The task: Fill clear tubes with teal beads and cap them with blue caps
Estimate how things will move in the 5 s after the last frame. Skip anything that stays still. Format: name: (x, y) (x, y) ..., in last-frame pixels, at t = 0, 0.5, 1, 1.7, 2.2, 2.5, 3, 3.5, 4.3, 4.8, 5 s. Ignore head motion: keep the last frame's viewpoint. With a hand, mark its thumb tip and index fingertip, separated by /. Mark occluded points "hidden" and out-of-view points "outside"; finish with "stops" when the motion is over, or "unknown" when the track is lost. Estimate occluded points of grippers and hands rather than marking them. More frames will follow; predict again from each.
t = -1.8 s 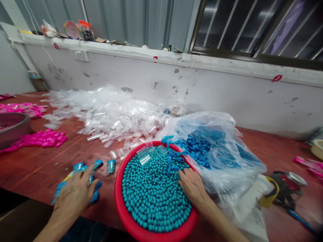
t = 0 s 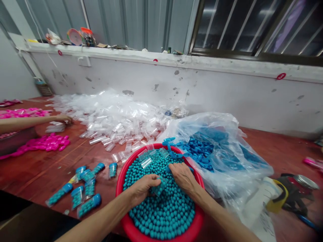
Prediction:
clear tube for teal beads: (158, 188) (162, 185) (161, 189) (158, 193) (157, 194) (159, 190) (156, 191) (135, 179) (105, 175) stops
blue cap: (171, 166) (164, 173) (164, 178) (161, 183) (160, 185) (161, 182) (157, 183) (138, 173) (105, 170) stops
clear tube for teal beads: (146, 163) (146, 163) (146, 163) (146, 163) (146, 163) (146, 163) (146, 163) (146, 163) (149, 184) (154, 185) (155, 185)
blue cap: hidden hidden hidden hidden hidden hidden (181, 188) (181, 188) (181, 188) (174, 182) (173, 174)
left hand: (163, 181)/(162, 182) (168, 182)/(164, 183) (166, 184)/(164, 180) (162, 189)/(162, 179) (161, 188)/(161, 181) (160, 189)/(160, 177) (161, 190)/(163, 184) (136, 179)/(137, 168) (151, 184)/(153, 181) (171, 196)/(170, 193) (174, 187)/(171, 186)
right hand: (173, 169)/(170, 171) (172, 179)/(165, 172) (171, 182)/(164, 179) (164, 188)/(160, 192) (169, 184)/(166, 177) (160, 191)/(159, 173) (152, 208)/(155, 175) (158, 192)/(156, 172) (153, 191)/(149, 184) (181, 186)/(178, 182) (175, 178)/(177, 177)

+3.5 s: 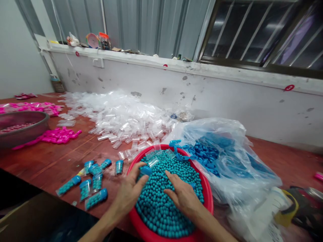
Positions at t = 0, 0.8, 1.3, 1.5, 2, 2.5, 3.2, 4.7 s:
clear tube for teal beads: (143, 176) (113, 171) stops
blue cap: (145, 171) (113, 166) stops
clear tube for teal beads: (153, 163) (156, 183) (160, 184) (162, 184) (167, 185) (164, 189) (163, 192) (163, 188)
blue cap: (192, 185) (192, 185) (181, 182) (181, 175) (180, 180) (177, 183) (174, 187) (167, 179)
left hand: (146, 176)/(147, 165) (160, 182)/(161, 180) (177, 197)/(176, 194) (181, 188)/(178, 187) (171, 180)/(167, 179) (170, 182)/(167, 186) (169, 185)/(168, 181) (170, 185)/(168, 175)
right hand: (166, 190)/(164, 171) (161, 189)/(157, 182) (187, 188)/(184, 184) (182, 179)/(183, 179) (182, 184)/(179, 178) (177, 184)/(174, 176) (175, 198)/(167, 193) (172, 181)/(166, 179)

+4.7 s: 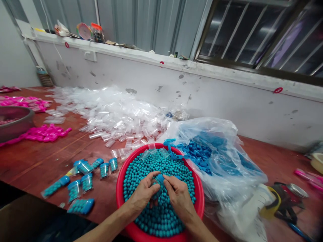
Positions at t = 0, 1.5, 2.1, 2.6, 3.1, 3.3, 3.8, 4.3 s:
clear tube for teal beads: (156, 188) (158, 189) (157, 192) (126, 193) (91, 193) stops
blue cap: (159, 179) (158, 181) (158, 185) (124, 190) (82, 197) stops
clear tube for teal beads: (145, 155) (145, 155) (145, 155) (145, 155) (150, 154) (150, 174) (160, 177) (157, 178)
blue cap: hidden (176, 179) (176, 179) (168, 182) (168, 181) (170, 179) (171, 174) (168, 169)
left hand: (163, 184)/(162, 174) (161, 185)/(163, 176) (163, 187)/(164, 188) (118, 166)/(120, 162) (149, 160)/(151, 156) (150, 178)/(151, 175) (165, 181)/(166, 178) (162, 174)/(161, 173)
right hand: (165, 180)/(159, 179) (155, 204)/(159, 174) (149, 211)/(156, 176) (174, 178)/(170, 171) (173, 184)/(171, 181) (176, 179)/(174, 179) (172, 177)/(167, 177) (173, 172)/(167, 166)

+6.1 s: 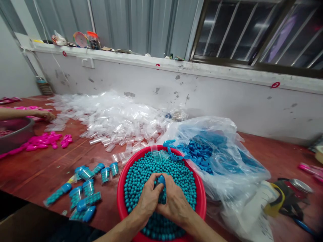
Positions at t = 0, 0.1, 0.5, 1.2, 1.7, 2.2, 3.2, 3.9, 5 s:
clear tube for teal beads: hidden hidden (155, 155) (155, 155) (155, 155) (156, 154) (161, 184) (156, 190) (158, 186)
blue cap: hidden hidden hidden hidden hidden hidden hidden (175, 158) (162, 180)
clear bead tube with blue cap: (115, 169) (115, 169) (115, 169) (115, 169) (106, 173) hidden hidden hidden hidden
clear bead tube with blue cap: (76, 197) (76, 197) (76, 197) (76, 197) (65, 204) hidden hidden hidden hidden
clear bead tube with blue cap: (88, 188) (88, 188) (88, 188) (81, 193) (77, 195) hidden hidden hidden hidden
left hand: (164, 184)/(165, 176) (165, 184)/(166, 179) (157, 168)/(157, 166) (107, 172)/(108, 165) (107, 179)/(109, 171) (81, 198)/(82, 198) (160, 188)/(164, 186) (163, 183)/(160, 189) (163, 183)/(161, 183)
right hand: (156, 202)/(158, 176) (155, 202)/(159, 178) (160, 199)/(165, 172) (162, 198)/(159, 181) (165, 196)/(160, 183) (157, 160)/(155, 150) (161, 185)/(162, 189) (170, 169)/(170, 167) (163, 180)/(157, 174)

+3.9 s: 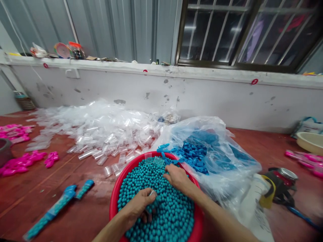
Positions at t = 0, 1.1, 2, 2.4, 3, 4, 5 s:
clear tube for teal beads: (151, 201) (153, 198) (151, 200) (148, 197) (151, 197) (149, 196) (71, 213)
blue cap: (170, 163) (158, 189) (155, 191) (151, 187) (153, 188) (148, 186) (80, 206)
clear tube for teal beads: hidden (137, 181) (137, 181) (137, 181) (137, 181) (137, 181) (144, 175)
left hand: (159, 193)/(157, 199) (158, 193)/(157, 193) (158, 192)/(158, 184) (154, 187)/(155, 183) (155, 189)/(155, 185) (151, 188)/(154, 186) (147, 181)/(146, 175)
right hand: (165, 175)/(166, 173) (158, 189)/(152, 184) (158, 196)/(151, 187) (155, 193)/(148, 189) (159, 184)/(156, 171) (144, 216)/(147, 182) (170, 170)/(168, 171)

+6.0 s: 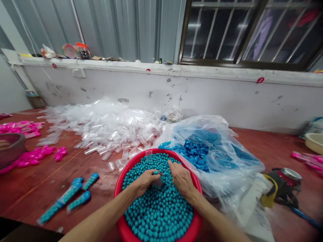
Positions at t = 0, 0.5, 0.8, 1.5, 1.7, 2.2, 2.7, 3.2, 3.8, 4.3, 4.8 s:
clear tube for teal beads: (157, 182) (155, 174) (152, 182) (159, 182) (159, 181) (159, 181) (159, 183) (158, 186) (158, 189) (157, 192) (156, 192)
blue cap: (168, 167) (167, 170) (168, 172) (165, 177) (166, 171) (169, 175) (162, 174) (160, 177) (160, 181) (158, 184) (161, 185)
left hand: (164, 176)/(164, 176) (155, 170)/(156, 168) (149, 186)/(154, 180) (161, 184)/(161, 183) (160, 182)/(159, 182) (166, 180)/(163, 181) (163, 181)/(163, 182) (162, 182)/(164, 177) (163, 186)/(161, 174) (164, 189)/(162, 177) (163, 185)/(161, 179)
right hand: (171, 170)/(166, 163) (170, 171)/(165, 170) (170, 172)/(166, 170) (168, 178)/(164, 173) (169, 172)/(165, 168) (170, 176)/(166, 176) (168, 174)/(163, 169) (165, 177)/(159, 174) (166, 179)/(163, 190) (165, 183)/(161, 193) (166, 180)/(163, 170)

